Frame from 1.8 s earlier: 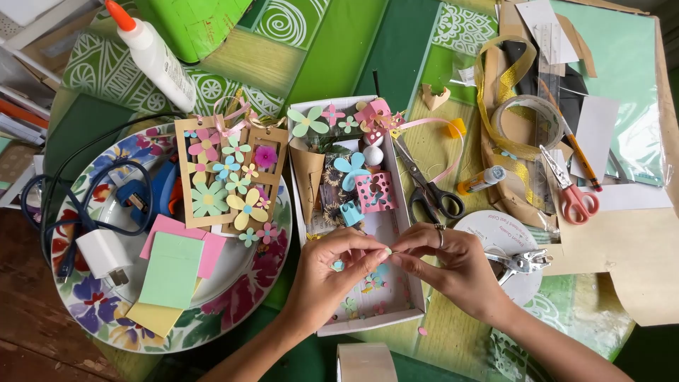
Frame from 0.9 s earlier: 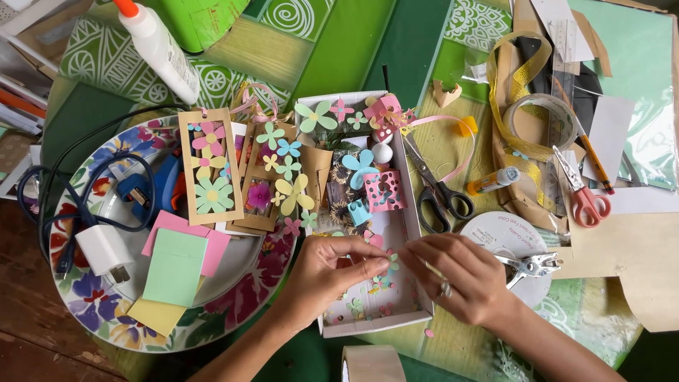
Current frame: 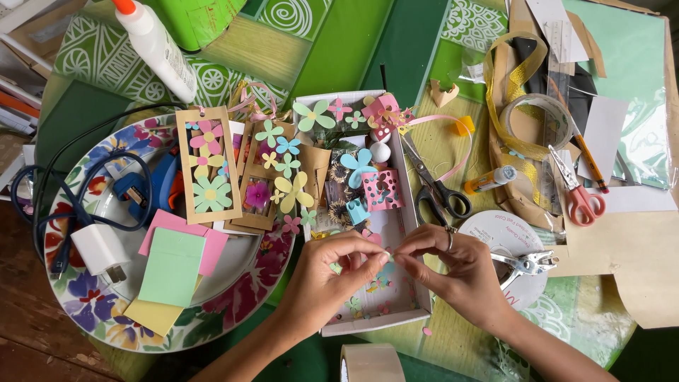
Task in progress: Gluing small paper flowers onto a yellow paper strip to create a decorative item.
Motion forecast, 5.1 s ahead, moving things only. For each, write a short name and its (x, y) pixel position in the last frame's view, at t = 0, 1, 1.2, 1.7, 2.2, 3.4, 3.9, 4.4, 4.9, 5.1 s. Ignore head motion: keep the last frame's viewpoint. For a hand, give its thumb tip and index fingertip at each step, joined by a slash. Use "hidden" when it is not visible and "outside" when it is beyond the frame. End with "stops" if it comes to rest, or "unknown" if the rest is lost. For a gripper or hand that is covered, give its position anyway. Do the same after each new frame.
small green paper flower: (390, 255) (349, 221) (349, 223) (346, 218) (355, 223) hidden hidden hidden hidden hidden
left hand: (384, 260)/(387, 262) (340, 226)/(342, 242) (343, 228)/(350, 224) (338, 220)/(341, 229) (348, 223)/(350, 232) (354, 244)/(352, 254) (359, 237)/(357, 239) (359, 238)/(361, 234) (359, 241)/(361, 241) (359, 240)/(361, 242)
right hand: (402, 260)/(396, 259) (400, 240)/(369, 234) (417, 242)/(396, 246) (408, 261)/(401, 271) (395, 300)/(424, 311) (401, 291)/(399, 296) (382, 274)/(390, 280) (385, 298)/(413, 306) (394, 290)/(399, 293) (395, 282)/(400, 286)

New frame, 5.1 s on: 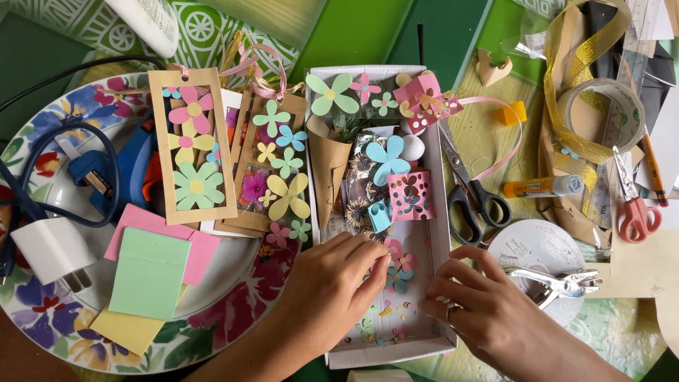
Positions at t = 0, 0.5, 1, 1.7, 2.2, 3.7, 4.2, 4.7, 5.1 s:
small green paper flower: hidden (415, 285) (402, 258) (402, 270) (403, 260) hidden hidden (568, 259) (577, 329)
left hand: (381, 255)/(384, 258) (405, 289)/(419, 292) (399, 266)/(405, 267) (397, 265)/(401, 267) (398, 267)/(407, 269) (545, 202)/(541, 201) (545, 199)/(544, 197) (567, 258)/(550, 260) (580, 320)/(574, 320)
right hand: (422, 310)/(426, 311) (456, 274)/(448, 270) (422, 304)/(427, 304) (391, 289)/(393, 282) (601, 249)/(597, 251) (583, 196)/(589, 183) (587, 214)/(586, 195) (637, 292)/(650, 299) (537, 353)/(553, 349)

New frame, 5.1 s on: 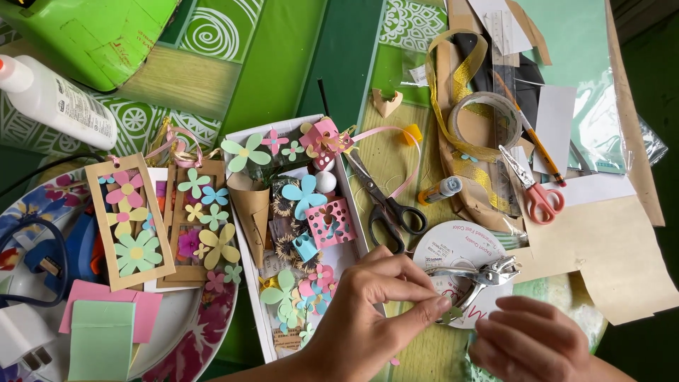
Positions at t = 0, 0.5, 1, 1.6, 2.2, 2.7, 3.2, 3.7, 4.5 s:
small green paper flower: (451, 314) (444, 307) (446, 313) (442, 310) (418, 298) (373, 295) (338, 299) hidden hidden
left hand: (451, 305)/(450, 306) (436, 317)/(445, 317) (437, 321)/(443, 327) (436, 317)/(440, 317) (411, 303)/(417, 302) (365, 316)/(378, 299) (336, 305)/(338, 303) (290, 326)/(294, 320) (293, 314)/(299, 307)
right hand: (462, 346)/(472, 339) (457, 342)/(461, 329) (453, 327)/(455, 324) (444, 323)/(448, 317) (431, 307)/(431, 264) (394, 301)/(389, 251) (359, 308)/(346, 266) (337, 270)/(320, 252) (307, 304)/(290, 291)

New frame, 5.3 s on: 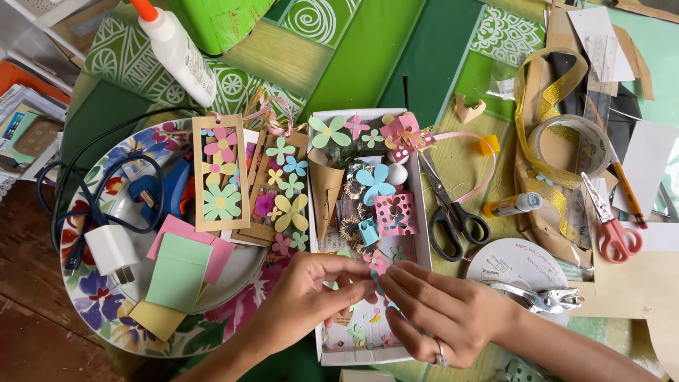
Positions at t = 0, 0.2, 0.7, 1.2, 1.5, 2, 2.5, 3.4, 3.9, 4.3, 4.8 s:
orange glue stick: (512, 205) (512, 205) (512, 205) (512, 205) (512, 205) (512, 205) (505, 203) (451, 276) stops
small blue paper flower: (375, 277) (374, 280) (366, 278) (367, 276) (366, 274) (486, 260) hidden hidden hidden hidden hidden
left hand: (372, 288)/(383, 277) (376, 286)/(379, 279) (363, 281)/(361, 281) (362, 280)/(361, 281) (360, 278)/(361, 277) (482, 254)/(485, 252) (502, 226)/(507, 225) (443, 297)/(449, 295) (449, 300)/(456, 299) stops
right hand: (402, 342)/(399, 313) (407, 331)/(393, 305) (387, 325)/(404, 322) (399, 337)/(415, 340) (425, 340)/(427, 320) (622, 229)/(626, 220) (546, 221)/(542, 218) (517, 303)/(519, 298) (502, 309)/(503, 311) (498, 314)/(508, 320) (490, 322)/(491, 329)

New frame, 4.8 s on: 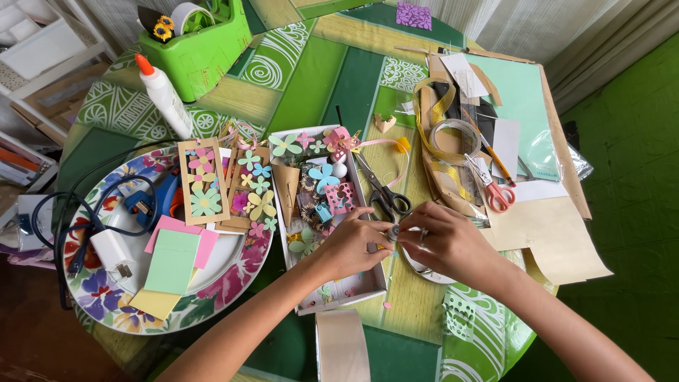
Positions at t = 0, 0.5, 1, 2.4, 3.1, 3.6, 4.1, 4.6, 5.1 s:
small blue paper flower: hidden (390, 242) (365, 242) (363, 251) (359, 249) (362, 248) hidden hidden hidden
left hand: (388, 251)/(392, 252) (383, 244)/(385, 243) (360, 245)/(368, 241) (355, 249)/(365, 252) (358, 250)/(361, 251) (361, 259)/(364, 247) (300, 207)/(307, 200) stops
right hand: (402, 237)/(405, 243) (415, 247)/(412, 242) (369, 245)/(377, 246) (378, 257)/(379, 229) (373, 259)/(375, 228) (375, 255)/(377, 225) (345, 262)/(342, 268) (335, 240)/(321, 233) (332, 239)/(323, 242)

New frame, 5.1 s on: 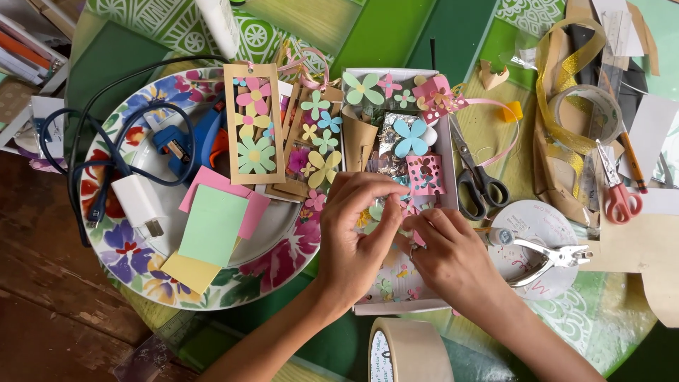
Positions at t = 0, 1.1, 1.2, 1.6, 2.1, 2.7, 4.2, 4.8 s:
small blue paper flower: hidden (450, 237) (453, 234) (445, 243) (427, 211) (431, 215) (498, 267) hidden
left hand: (396, 198)/(407, 195) (441, 236)/(439, 244) (439, 229)/(427, 254) (439, 244)/(438, 249) (419, 210)/(423, 217) (422, 216)/(426, 219) (486, 260)/(487, 262) (494, 255)/(486, 255)
right hand: (413, 233)/(400, 235) (455, 249)/(462, 241) (464, 246)/(475, 241) (449, 247)/(461, 251) (400, 268)/(428, 278) (383, 266)/(403, 273) (530, 243)/(522, 244) (509, 250)/(517, 247)

